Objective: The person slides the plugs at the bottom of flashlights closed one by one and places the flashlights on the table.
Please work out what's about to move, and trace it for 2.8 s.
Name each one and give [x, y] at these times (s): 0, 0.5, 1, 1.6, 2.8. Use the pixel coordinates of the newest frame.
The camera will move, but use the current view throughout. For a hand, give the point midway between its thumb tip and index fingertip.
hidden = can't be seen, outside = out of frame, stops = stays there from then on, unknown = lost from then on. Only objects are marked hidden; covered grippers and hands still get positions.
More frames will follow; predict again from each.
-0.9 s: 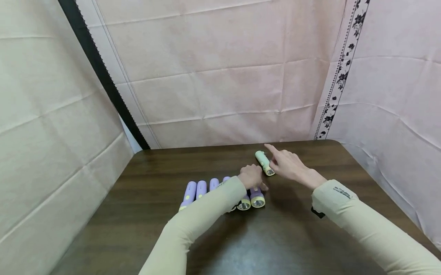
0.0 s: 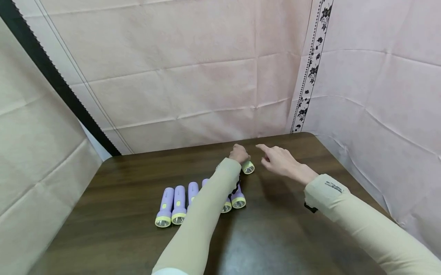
mint green flashlight: [246, 163] [243, 152] [239, 144] [238, 146] [243, 174]
left hand: [241, 153] [244, 149] [241, 141] [242, 143] [246, 157]
right hand: [258, 152] [255, 150] [254, 143] [251, 143] [249, 140]

